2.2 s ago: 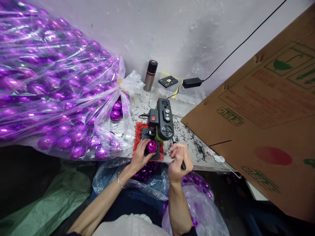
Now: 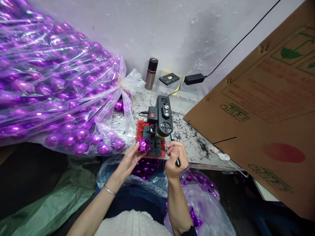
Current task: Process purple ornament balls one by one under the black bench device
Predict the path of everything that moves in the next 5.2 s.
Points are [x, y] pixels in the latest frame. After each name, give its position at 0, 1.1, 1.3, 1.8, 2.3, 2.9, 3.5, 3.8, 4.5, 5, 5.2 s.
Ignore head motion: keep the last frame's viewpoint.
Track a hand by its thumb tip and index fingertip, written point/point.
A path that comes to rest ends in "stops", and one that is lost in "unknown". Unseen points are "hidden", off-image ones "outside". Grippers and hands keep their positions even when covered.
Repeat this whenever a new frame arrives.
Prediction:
black press lever handle: [176, 157] [175, 157] [176, 158] [178, 158] [171, 160] [168, 159] [175, 158] [174, 158] [177, 156] [182, 153] [182, 154]
shiny purple ornament ball: [144, 146] [141, 141] [149, 139] [154, 140] [154, 141] [154, 142] [144, 164] hidden hidden hidden hidden
shiny purple ornament ball: [119, 105] [119, 105] [119, 105] [119, 105] [119, 105] [119, 105] [119, 105] [119, 105] [123, 120] [150, 140] [151, 139]
left hand: [141, 143]/[142, 143] [144, 143]/[139, 136] [151, 144]/[146, 134] [156, 148]/[152, 136] [155, 147]/[152, 136] [156, 148]/[153, 136] [133, 133]/[135, 125] [120, 101]/[119, 102] [121, 116]/[123, 115] [151, 144]/[146, 135] [153, 145]/[148, 134]
right hand: [175, 148]/[166, 155] [173, 149]/[165, 155] [173, 150]/[165, 155] [175, 149]/[166, 154] [171, 155]/[162, 157] [170, 156]/[161, 158] [174, 150]/[165, 157] [173, 150]/[165, 157] [174, 147]/[166, 156] [178, 140]/[170, 151] [177, 142]/[170, 152]

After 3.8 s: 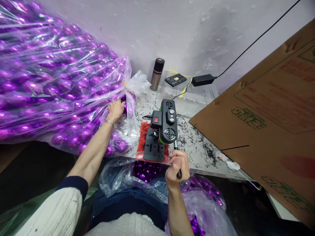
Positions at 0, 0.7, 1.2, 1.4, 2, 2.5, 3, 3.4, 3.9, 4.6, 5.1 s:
black press lever handle: [178, 167] [181, 165] [187, 164] [187, 164] [176, 167] [175, 167] [174, 167] [175, 165] [178, 165] [183, 166] [187, 164]
shiny purple ornament ball: [123, 106] [126, 123] [153, 144] [154, 143] [157, 146] [157, 145] [157, 146] [158, 145] [148, 174] hidden hidden
shiny purple ornament ball: hidden hidden [124, 118] [124, 118] [124, 118] [124, 118] [124, 118] [124, 118] [124, 118] [127, 125] [146, 143]
left hand: [124, 102]/[124, 103] [124, 118]/[127, 117] [154, 147]/[150, 137] [156, 148]/[151, 137] [158, 152]/[154, 141] [159, 152]/[155, 141] [159, 151]/[155, 140] [159, 150]/[155, 139] [142, 152]/[146, 141] [124, 120]/[128, 120] [147, 143]/[145, 138]
right hand: [177, 157]/[168, 164] [179, 155]/[169, 163] [183, 148]/[174, 159] [182, 150]/[173, 160] [177, 160]/[166, 163] [175, 162]/[165, 164] [175, 162]/[165, 164] [176, 160]/[166, 163] [178, 157]/[167, 164] [182, 153]/[171, 162] [184, 149]/[173, 160]

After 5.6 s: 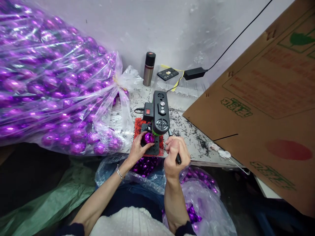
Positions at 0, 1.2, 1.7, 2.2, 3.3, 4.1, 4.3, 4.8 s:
black press lever handle: [177, 154] [170, 157] [168, 158] [163, 158] [170, 158] [171, 156] [174, 155] [177, 154]
shiny purple ornament ball: hidden hidden hidden hidden hidden [119, 112] [134, 130] [143, 139]
right hand: [173, 142]/[164, 151] [169, 149]/[160, 154] [168, 153]/[158, 156] [165, 154]/[157, 157] [168, 151]/[160, 156] [170, 148]/[161, 155] [172, 145]/[163, 154] [174, 143]/[164, 153]

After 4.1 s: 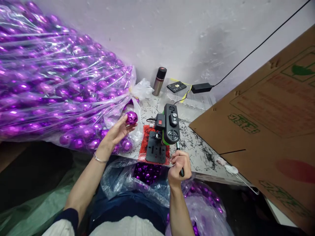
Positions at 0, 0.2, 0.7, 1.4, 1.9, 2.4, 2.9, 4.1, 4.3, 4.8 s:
black press lever handle: [181, 166] [185, 165] [188, 164] [186, 165] [186, 166] [178, 167] [177, 167] [180, 167] [180, 167] [185, 166]
shiny purple ornament ball: [131, 119] [144, 137] [151, 146] [156, 148] [159, 148] [159, 148] [159, 148] hidden hidden hidden
shiny purple ornament ball: hidden [126, 135] [126, 135] [126, 135] [126, 135] [126, 135] [126, 135] [126, 136] [128, 132] [149, 146]
left hand: [131, 116]/[133, 116] [139, 132]/[142, 128] [153, 146]/[150, 141] [158, 153]/[156, 142] [161, 154]/[158, 143] [161, 154]/[158, 143] [161, 153]/[159, 142] [128, 140]/[128, 133] [133, 134]/[129, 126] [150, 145]/[149, 141]
right hand: [180, 158]/[171, 164] [183, 155]/[173, 163] [185, 152]/[175, 162] [184, 154]/[175, 163] [182, 156]/[174, 163] [177, 163]/[168, 164] [177, 163]/[168, 165] [179, 158]/[170, 163] [179, 159]/[170, 164] [184, 154]/[174, 163]

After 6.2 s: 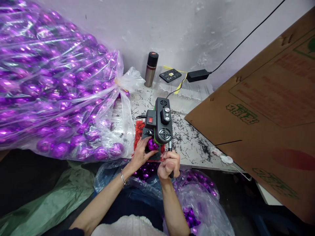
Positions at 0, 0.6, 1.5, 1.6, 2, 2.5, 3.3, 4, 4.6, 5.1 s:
black press lever handle: [171, 167] [171, 165] [176, 164] [175, 164] [175, 165] [176, 165] [181, 166] [171, 167] stops
shiny purple ornament ball: hidden hidden hidden hidden [108, 124] [131, 135] [149, 142] [153, 144] stops
left hand: [156, 150]/[152, 138] [157, 149]/[153, 137] [121, 134]/[127, 129] [112, 127]/[117, 126] [111, 127]/[110, 120] [129, 133]/[133, 131] [152, 148]/[147, 137] [155, 150]/[151, 138] stops
right hand: [171, 162]/[161, 164] [171, 160]/[162, 164] [175, 155]/[165, 161] [175, 155]/[165, 161] [174, 156]/[165, 162] [175, 156]/[165, 163] [181, 153]/[169, 163] [172, 160]/[162, 163] stops

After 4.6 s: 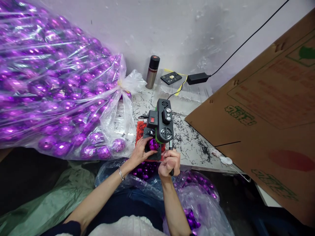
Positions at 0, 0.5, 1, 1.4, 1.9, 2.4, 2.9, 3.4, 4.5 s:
black press lever handle: [171, 165] [171, 164] [179, 164] [175, 165] [174, 165] [174, 166] [177, 166] [176, 166] [172, 165]
shiny purple ornament ball: [154, 144] [154, 144] [154, 155] hidden hidden hidden hidden hidden hidden
shiny purple ornament ball: [118, 145] [118, 145] [118, 145] [118, 145] [118, 151] [115, 132] [144, 146] [150, 143] [154, 144]
left hand: [156, 150]/[153, 138] [157, 150]/[153, 139] [153, 162]/[154, 150] [121, 135]/[124, 132] [123, 151]/[123, 143] [118, 135]/[117, 125] [145, 149]/[143, 139] [151, 149]/[149, 138] [155, 152]/[154, 139]
right hand: [172, 160]/[162, 163] [171, 160]/[162, 162] [178, 153]/[168, 161] [173, 156]/[164, 162] [174, 158]/[164, 162] [173, 157]/[164, 162] [176, 156]/[165, 162] [175, 158]/[164, 162] [172, 161]/[161, 162]

